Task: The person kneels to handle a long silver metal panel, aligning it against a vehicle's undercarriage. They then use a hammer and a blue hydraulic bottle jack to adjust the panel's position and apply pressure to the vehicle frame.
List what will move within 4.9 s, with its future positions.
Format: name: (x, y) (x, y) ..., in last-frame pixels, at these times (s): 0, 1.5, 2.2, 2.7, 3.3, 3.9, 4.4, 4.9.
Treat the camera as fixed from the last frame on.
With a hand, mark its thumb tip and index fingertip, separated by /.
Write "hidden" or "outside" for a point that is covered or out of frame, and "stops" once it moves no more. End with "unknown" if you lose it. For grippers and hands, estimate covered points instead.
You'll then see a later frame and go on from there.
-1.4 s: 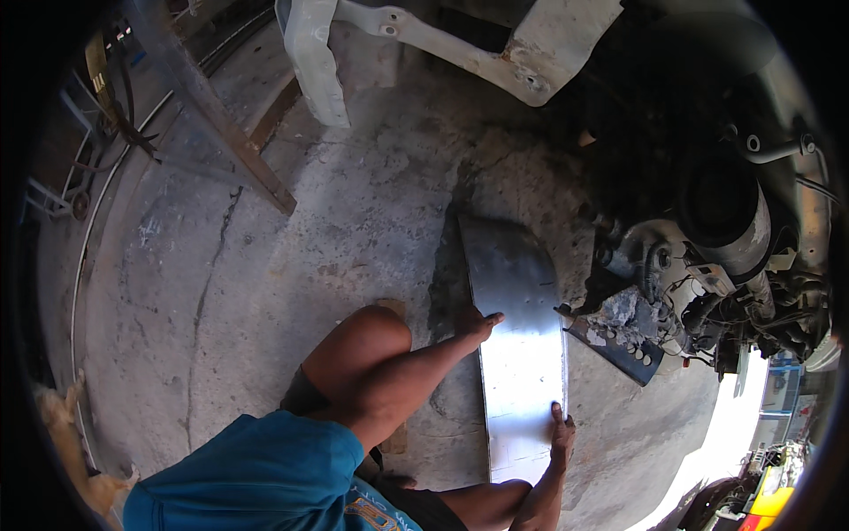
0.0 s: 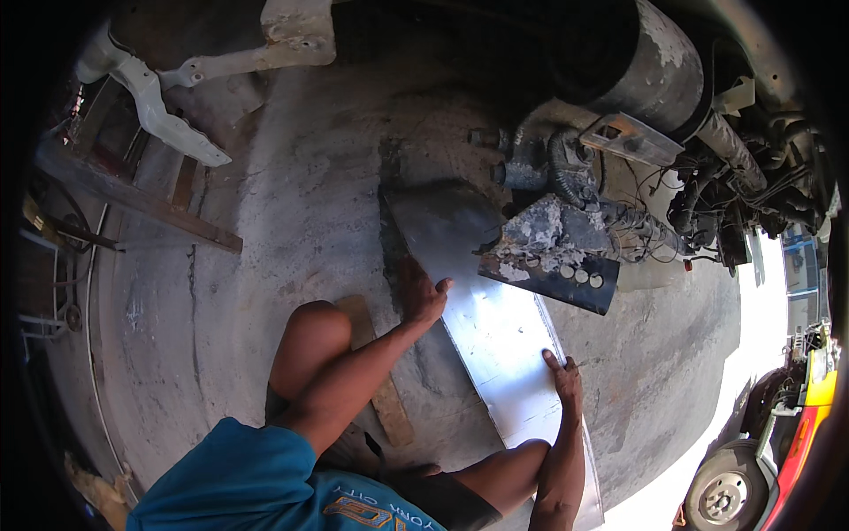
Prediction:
long curved silver metal panel: (511, 352) (513, 380) (512, 375) (515, 377) (492, 380) (513, 382) (512, 380) (521, 394)
left hand: (457, 284)/(434, 268) (462, 255)/(424, 243) stops
right hand: (547, 354)/(561, 364) (580, 424)/(568, 433) (580, 423)/(568, 433) (578, 422)/(568, 431) (580, 421)/(569, 432) (581, 421)/(569, 432) (582, 419)/(570, 430) (575, 417)/(574, 420)

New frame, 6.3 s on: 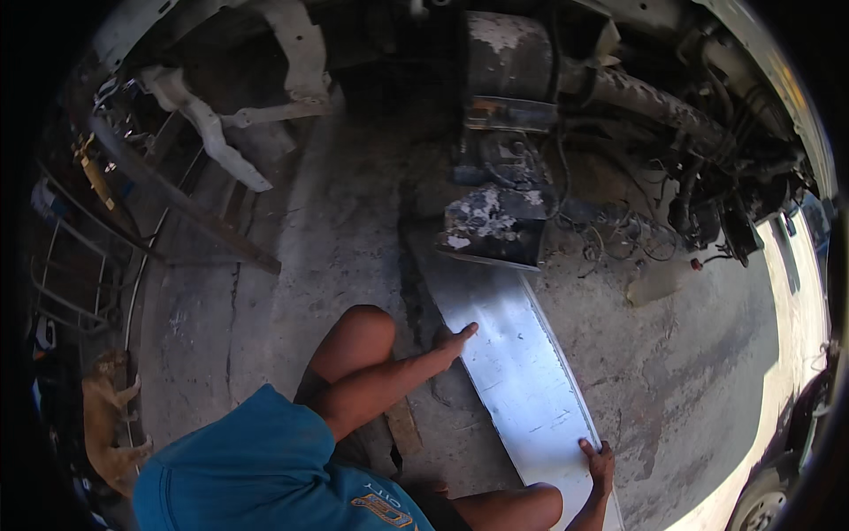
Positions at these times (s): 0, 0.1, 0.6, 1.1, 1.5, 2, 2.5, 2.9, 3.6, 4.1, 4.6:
long curved silver metal panel: (524, 385) (532, 390) (526, 371) (531, 402) (537, 399) (522, 387) (487, 426) (453, 480) outside hidden hidden
left hand: (477, 327)/(451, 335) (489, 329)/(467, 331) (491, 330)/(470, 348) (477, 332)/(454, 343) (483, 332)/(457, 340) (479, 333)/(464, 347) (418, 360)/(420, 364) (349, 369)/(366, 383) (211, 474)/(255, 467) unknown
right hand: (582, 443)/(597, 445) (586, 448)/(607, 450) (591, 443)/(606, 444) (583, 447)/(596, 450) (584, 450)/(603, 442) (570, 450)/(587, 439) (546, 493)/(573, 485) (509, 530)/(541, 515) outside unknown

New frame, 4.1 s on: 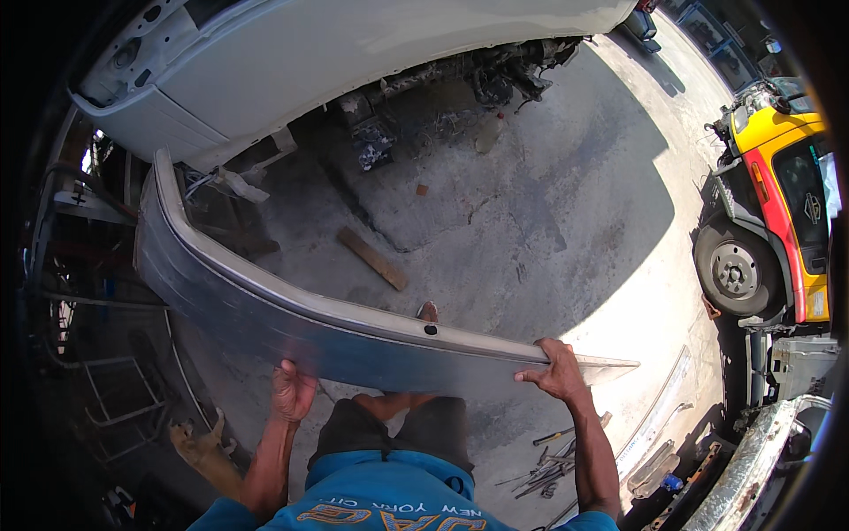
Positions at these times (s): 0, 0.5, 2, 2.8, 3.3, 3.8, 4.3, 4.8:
long curved silver metal panel: (378, 352) (362, 463) (618, 402) (381, 372) (388, 322) (335, 314) (324, 310) (343, 285)
right hand: (516, 381)/(535, 354) (586, 436)/(617, 375) (637, 327)/(630, 319) (526, 281)/(531, 268) (545, 269)/(546, 273) (528, 225)/(531, 231) (462, 226)/(461, 232) (423, 231)/(425, 239)

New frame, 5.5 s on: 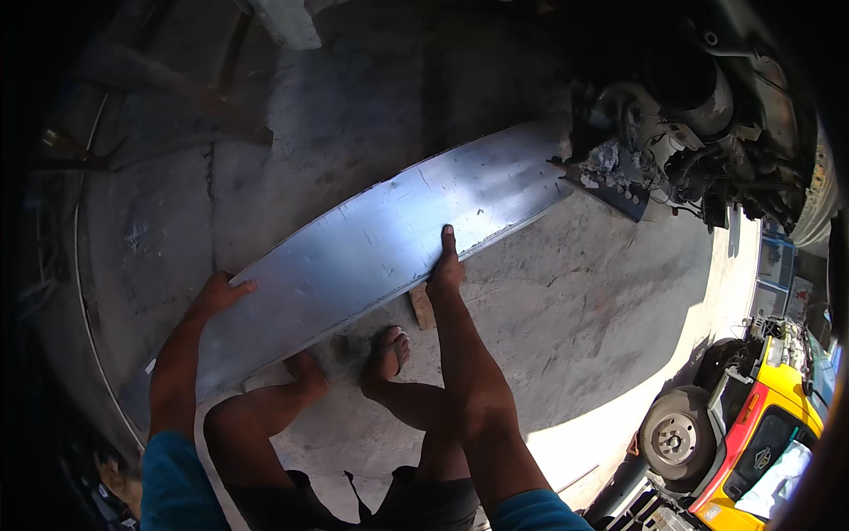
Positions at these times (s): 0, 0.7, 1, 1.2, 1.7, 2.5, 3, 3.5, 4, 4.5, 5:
long curved silver metal panel: (352, 262) (319, 221) (329, 214) (325, 212) (318, 212) (333, 214) (335, 215) (333, 214) (323, 215) (337, 212) (328, 217)
left hand: (256, 287)/(239, 283) (234, 252)/(220, 257) (241, 235)/(226, 242) (239, 233)/(219, 239) (230, 235)/(213, 237) (255, 227)/(234, 230) (257, 226)/(238, 230) (256, 233)/(237, 227) (240, 212)/(229, 208) (340, 229)/(340, 178) (349, 250)/(364, 200)
right hand: (448, 229)/(442, 241) (402, 194)/(411, 199) (402, 193)/(409, 189) (401, 192)/(407, 186) (405, 184)/(412, 181) (426, 187)/(427, 188) (429, 185)/(432, 186) (427, 189)/(429, 191) (415, 180)/(417, 195) (411, 177)/(413, 193) (407, 184)/(410, 181)

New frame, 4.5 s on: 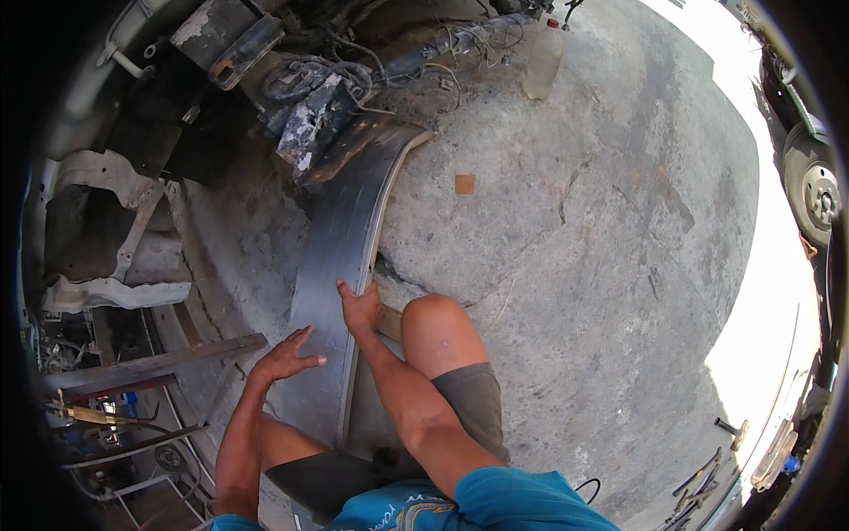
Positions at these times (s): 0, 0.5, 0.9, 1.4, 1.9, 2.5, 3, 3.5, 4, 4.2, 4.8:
long curved silver metal panel: (318, 352) (327, 358) (340, 352) (348, 350) (353, 342) (357, 340) (356, 338) (340, 350) (352, 344) (360, 349) (359, 358)
left hand: (324, 363)/(308, 327) (363, 368)/(335, 327) (367, 354)/(350, 314) (366, 343)/(350, 307) (370, 345)/(354, 307) (377, 338)/(361, 300) (376, 337)/(360, 298) (366, 326)/(331, 295) (370, 336)/(324, 312) (370, 339)/(326, 313) (370, 347)/(325, 318)
right hand: (341, 282)/(367, 287) (343, 289)/(352, 282) (352, 284)/(360, 275) (353, 276)/(359, 271) (363, 274)/(366, 269) (368, 265)/(369, 266) (369, 265)/(376, 261) (370, 251)/(406, 219) (394, 301)/(399, 259) (396, 311)/(395, 270) (404, 411)/(389, 374)

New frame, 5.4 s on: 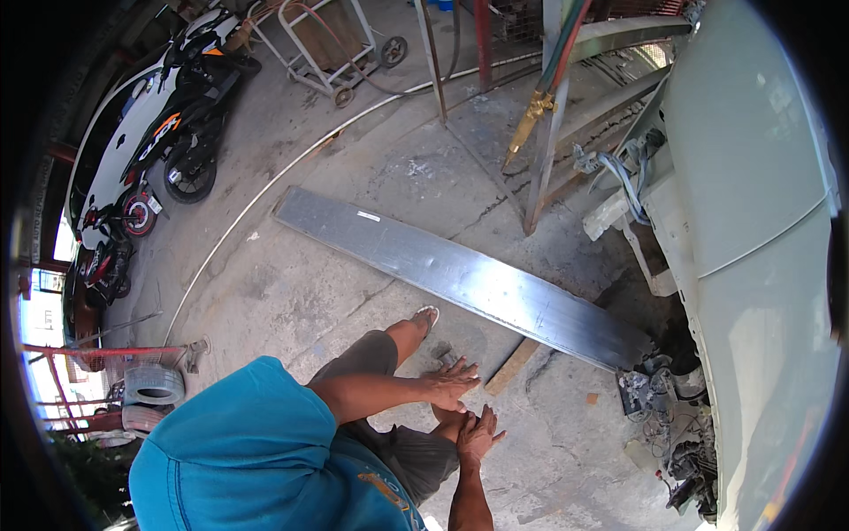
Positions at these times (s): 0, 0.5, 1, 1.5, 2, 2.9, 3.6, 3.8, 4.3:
left hand: (463, 409)/(479, 376) (324, 381)/(315, 369) (308, 507)/(312, 513) outside outside outside outside outside outside
right hand: (473, 416)/(489, 408) (475, 474)/(477, 477) (446, 473)/(465, 464) (404, 428)/(414, 427) (331, 441)/(341, 436) (247, 450)/(252, 446) outside outside outside

